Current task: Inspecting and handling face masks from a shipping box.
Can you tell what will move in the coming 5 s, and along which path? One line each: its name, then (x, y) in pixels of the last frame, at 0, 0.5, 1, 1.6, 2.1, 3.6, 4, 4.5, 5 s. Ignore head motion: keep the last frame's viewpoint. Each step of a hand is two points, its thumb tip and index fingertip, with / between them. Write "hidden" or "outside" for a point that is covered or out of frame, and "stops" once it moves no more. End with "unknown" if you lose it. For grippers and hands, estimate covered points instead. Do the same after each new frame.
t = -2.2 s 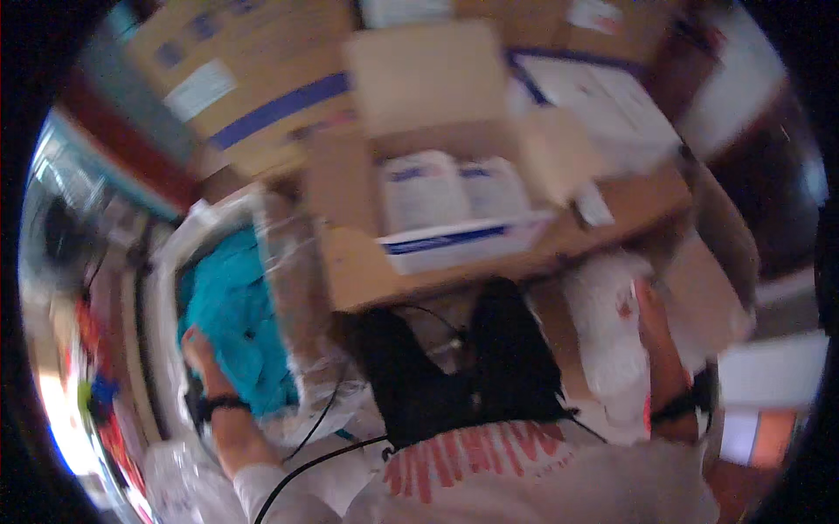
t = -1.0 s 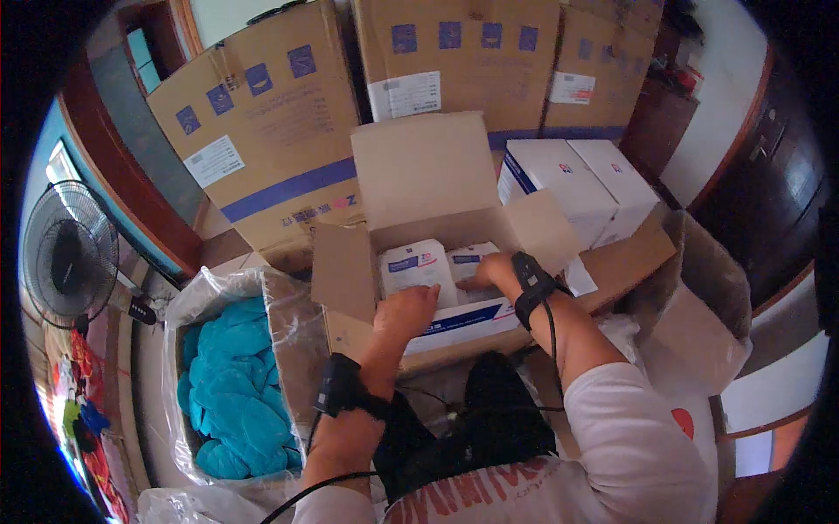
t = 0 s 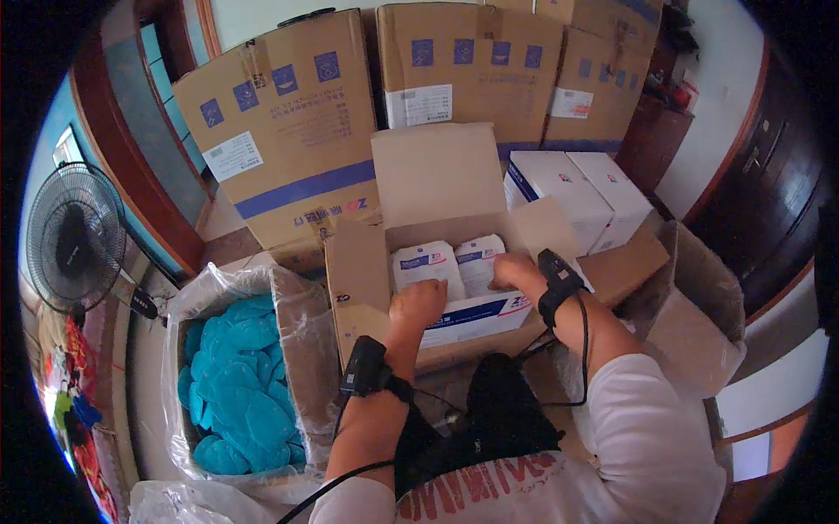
white mask packets: (481, 265) (469, 255) (488, 228) (432, 304) (452, 389) (422, 386) (419, 391) (401, 385) (407, 375)
teal face masks: hidden hidden hidden hidden hidden (448, 377) (471, 324) (505, 235) (567, 357)
left hand: (444, 283)/(435, 292) (440, 285)/(429, 291) (436, 275)/(423, 274) (388, 326)/(363, 308) (461, 364)/(456, 355) (367, 349)/(369, 344) (369, 364)/(371, 358) (342, 368)/(343, 360) (340, 381)/(346, 376)
right hand: (489, 289)/(504, 275) (471, 278)/(483, 262) (516, 228)/(509, 223) (494, 322)/(483, 323) (492, 367)/(488, 358) (486, 405)/(489, 381) (444, 382)/(453, 367) (581, 220)/(570, 222) (511, 284)/(492, 285)

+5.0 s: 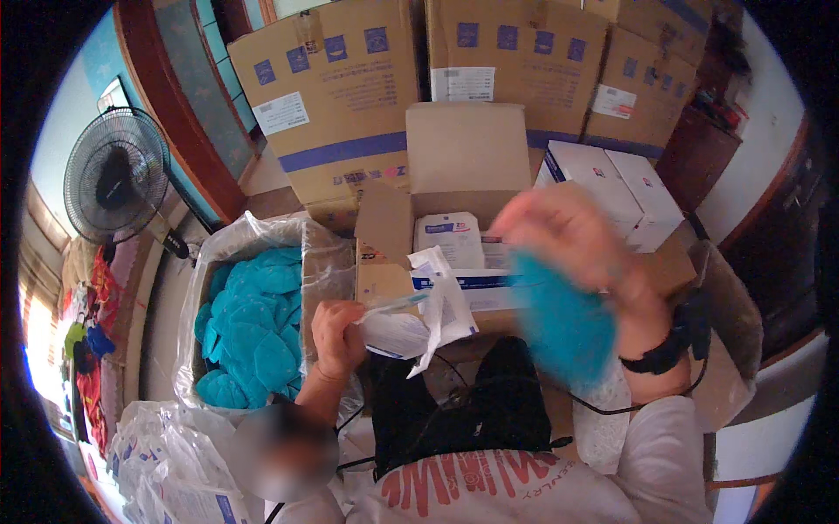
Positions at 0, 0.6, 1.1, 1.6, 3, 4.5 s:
white mask packets: (414, 322) (412, 349) (414, 352) (423, 368) (429, 387) (118, 480)
teal face masks: (564, 318) (494, 364) (494, 368) (499, 379) (511, 394) (572, 269)
left hand: (350, 317)/(355, 311) (386, 331)/(390, 326) (384, 336)/(388, 331) (404, 347)/(412, 340) (420, 345)/(429, 342) unknown
right hand: (517, 231)/(502, 234) (439, 336)/(434, 320) (442, 337)/(434, 319) (444, 347)/(440, 342) (459, 373)/(453, 362) (586, 243)/(580, 261)

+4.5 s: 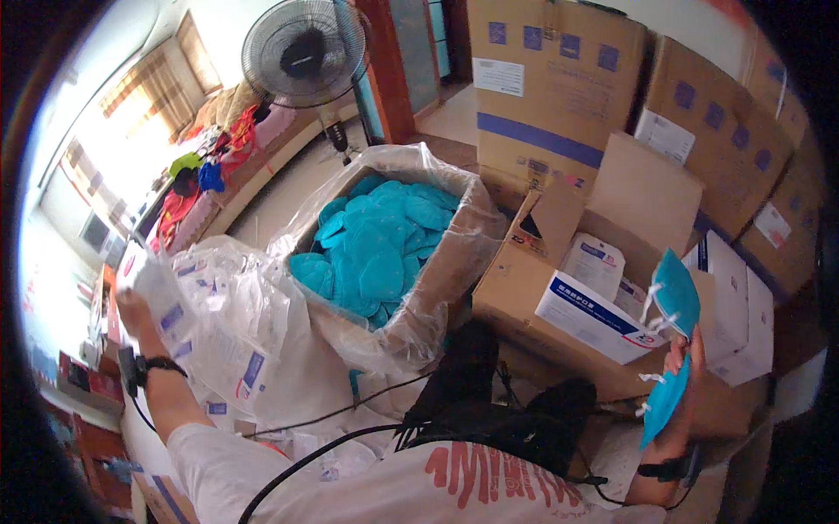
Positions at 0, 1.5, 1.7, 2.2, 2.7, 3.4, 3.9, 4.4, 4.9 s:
teal face masks: (673, 343) (625, 316) (620, 307) (601, 293) (579, 304) (477, 358) (484, 370) (444, 350) (523, 288)
white elastic straps: (654, 327) hidden hidden (597, 348) (580, 352) (569, 346) (536, 369) (520, 422) (555, 253)
left hand: (129, 289)/(124, 289) (617, 330)/(616, 298) (615, 334)/(609, 294) (579, 290)/(583, 275) (603, 257)/(596, 254) (539, 369)/(552, 361) (532, 379)/(510, 362) (470, 405)/(455, 382) (552, 203)/(559, 233)
right hand: (694, 327)/(683, 340) (682, 252)/(678, 251) (674, 251)/(671, 250) (629, 301)/(617, 304) (600, 311)/(588, 308) (599, 336)/(595, 345) (547, 384)/(554, 384) (571, 459)/(576, 461) (620, 292)/(599, 301)

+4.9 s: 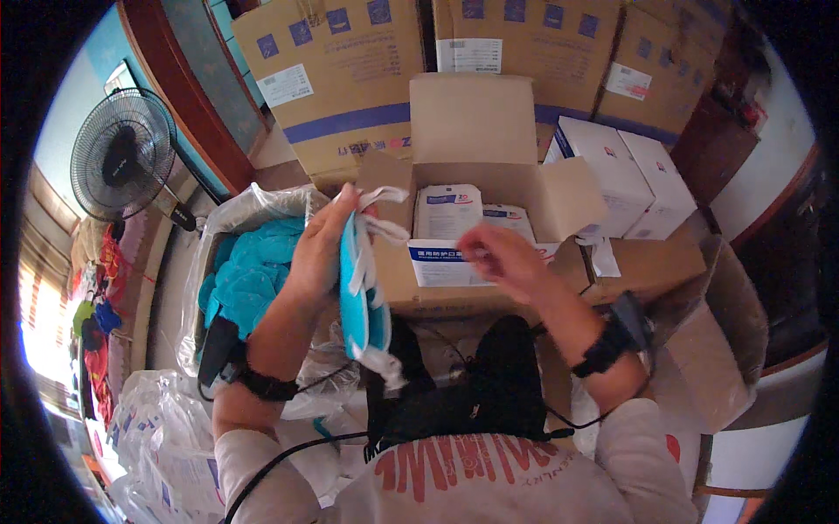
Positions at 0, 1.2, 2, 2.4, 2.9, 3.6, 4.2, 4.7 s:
teal face masks: (363, 288) (316, 273) (366, 447) (348, 444) (381, 348) (416, 294) (397, 236) (348, 201)
white elastic straps: (378, 236) (389, 329) (449, 426) (474, 417) (588, 408) hidden hidden hidden
white elastic straps: hidden hidden (414, 382) (398, 403) (430, 353) (444, 338) (445, 327) (446, 314)
left hand: (347, 190)/(373, 213) (328, 211)/(319, 208) (414, 448)/(413, 456) (393, 453)/(387, 469) (422, 324)/(412, 309) (423, 225)/(422, 251) (394, 194)/(383, 213) (321, 148)/(326, 175)
right hand: (479, 231)/(463, 250) (441, 336)/(444, 357) (506, 427)/(513, 430) (565, 413)/(564, 420) (567, 372)/(567, 379) (439, 319)/(429, 309) (358, 282)/(378, 290) (402, 322)/(410, 317)

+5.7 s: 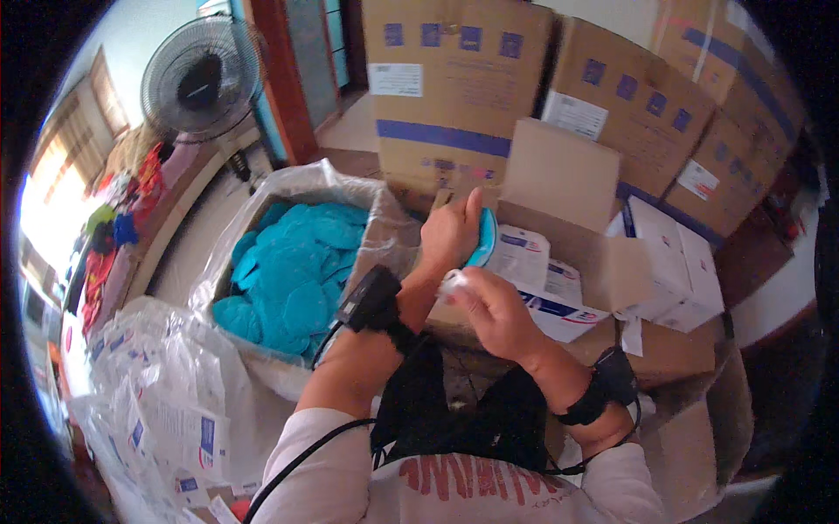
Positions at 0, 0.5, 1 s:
teal face masks: (482, 238) (295, 256) hidden
white elastic straps: (451, 284) (477, 362) (662, 406)
left hand: (475, 194)/(468, 215) (264, 231)/(259, 224) (205, 261)/(200, 262)
right hand: (457, 295)/(465, 294) (488, 353)/(478, 365) (686, 387)/(671, 399)

